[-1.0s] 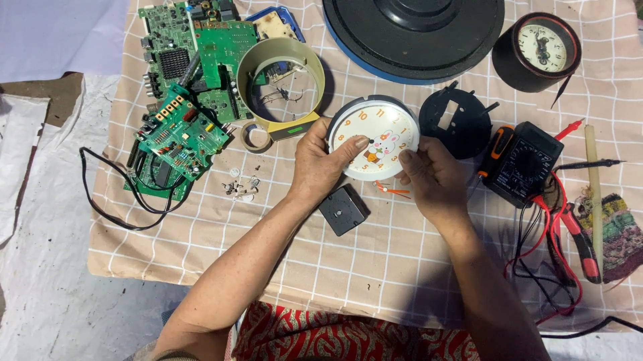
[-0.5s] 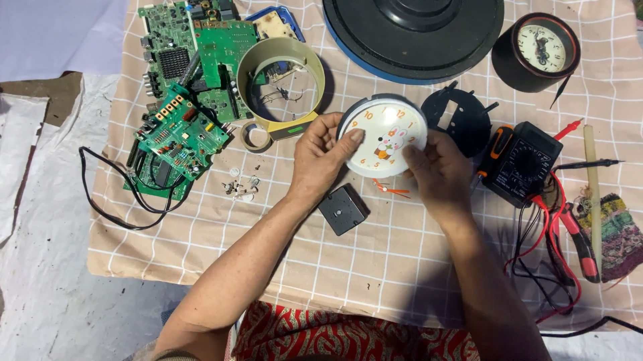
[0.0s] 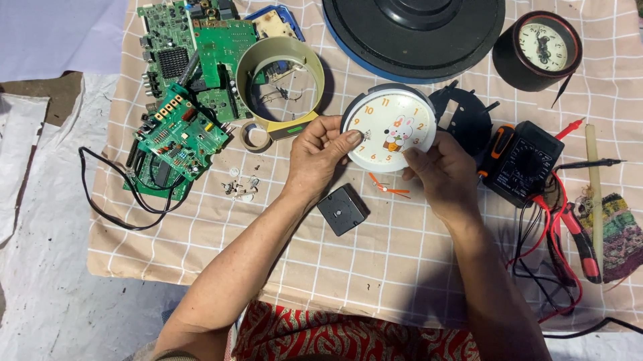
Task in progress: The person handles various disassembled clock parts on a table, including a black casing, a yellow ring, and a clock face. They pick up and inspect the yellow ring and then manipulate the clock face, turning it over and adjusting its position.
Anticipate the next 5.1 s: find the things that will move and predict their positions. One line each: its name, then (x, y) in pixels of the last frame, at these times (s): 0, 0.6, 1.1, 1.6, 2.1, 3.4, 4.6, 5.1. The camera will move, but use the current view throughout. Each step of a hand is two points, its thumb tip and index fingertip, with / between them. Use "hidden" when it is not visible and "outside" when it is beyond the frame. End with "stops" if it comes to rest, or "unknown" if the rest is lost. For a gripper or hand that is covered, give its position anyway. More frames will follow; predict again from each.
white clock face with rabbit picture: (389, 128) (397, 117) (391, 119) (377, 130) (382, 138) (389, 153) (399, 125) (389, 119)
left hand: (360, 133)/(352, 122) (372, 146)/(362, 134) (380, 148)/(368, 133) (372, 145)/(358, 131) (370, 140)/(353, 126) (366, 141)/(358, 126) (374, 153)/(363, 129) (366, 144)/(359, 134)
right hand: (406, 147)/(410, 144) (408, 147)/(416, 141) (404, 151)/(412, 144) (391, 161)/(401, 152) (402, 151)/(411, 148) (433, 143)/(422, 152) (423, 140)/(428, 130) (411, 146)/(416, 131)

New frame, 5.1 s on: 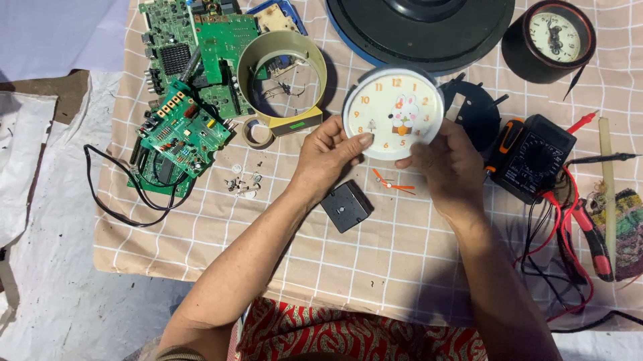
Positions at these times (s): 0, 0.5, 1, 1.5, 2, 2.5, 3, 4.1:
white clock face with rabbit picture: (393, 113) (373, 99) (373, 100) (372, 103) (380, 104) (372, 100) (369, 96) (346, 117)
black square clock movement: (346, 207) (346, 207) (346, 207) (346, 207) (346, 207) (346, 207) (344, 211) (418, 155)
left hand: (369, 139)/(361, 129) (354, 120)/(350, 116) (354, 119)/(349, 116) (353, 121)/(350, 118) (358, 125)/(354, 122) (349, 126)/(345, 118) (343, 123)/(342, 116) (343, 126)/(360, 119)
right hand: (415, 142)/(420, 126) (430, 146)/(429, 142) (400, 176)/(396, 176) (388, 188)/(380, 184) (433, 153)/(427, 144) (473, 134)/(474, 129) (347, 219)/(349, 181) (416, 165)/(438, 142)

